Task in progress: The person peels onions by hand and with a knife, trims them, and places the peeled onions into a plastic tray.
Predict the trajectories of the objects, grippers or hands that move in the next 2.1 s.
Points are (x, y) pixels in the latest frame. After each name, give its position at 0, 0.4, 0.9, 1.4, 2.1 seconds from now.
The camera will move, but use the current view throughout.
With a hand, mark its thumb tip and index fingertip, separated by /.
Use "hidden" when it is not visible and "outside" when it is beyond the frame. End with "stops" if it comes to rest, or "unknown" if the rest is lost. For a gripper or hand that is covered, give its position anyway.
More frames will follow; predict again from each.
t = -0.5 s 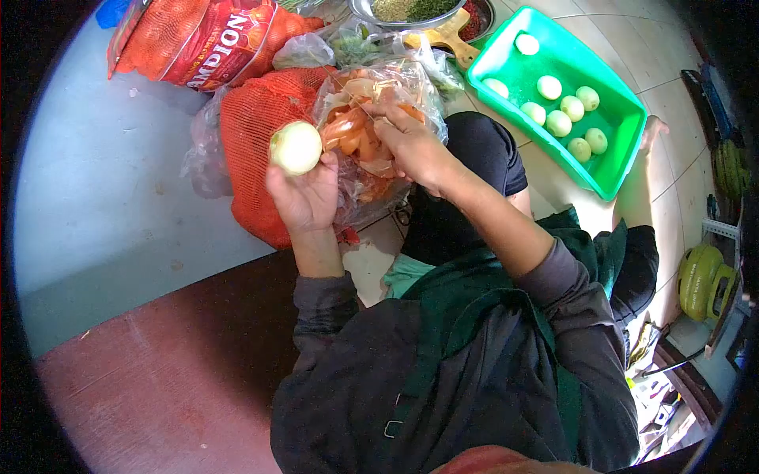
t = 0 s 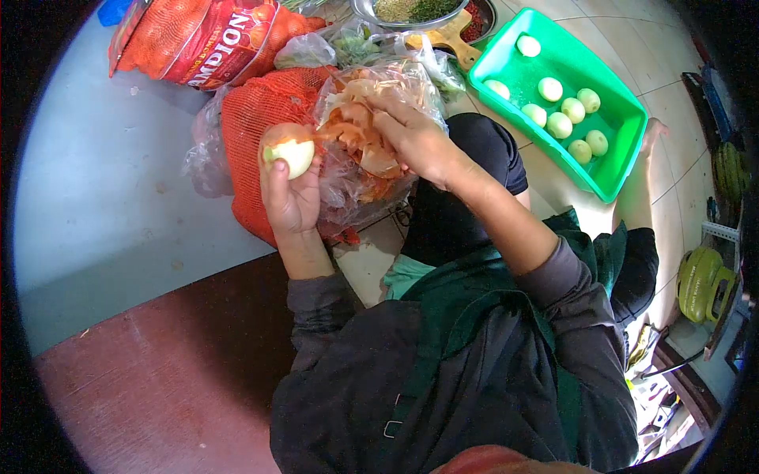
partly peeled onion: (288, 150) (308, 146) (306, 152) (289, 153) (308, 144)
small kitchen knife: (370, 104) (318, 150) (317, 134) (361, 99) (315, 144)
left hand: (277, 161)/(274, 131) (321, 145)/(292, 126) (322, 145)/(292, 127) (270, 165)/(278, 121) (314, 151)/(294, 128)
right hand: (378, 119)/(370, 99) (346, 161)/(332, 125) (349, 151)/(333, 126) (378, 115)/(376, 90) (344, 161)/(336, 128)

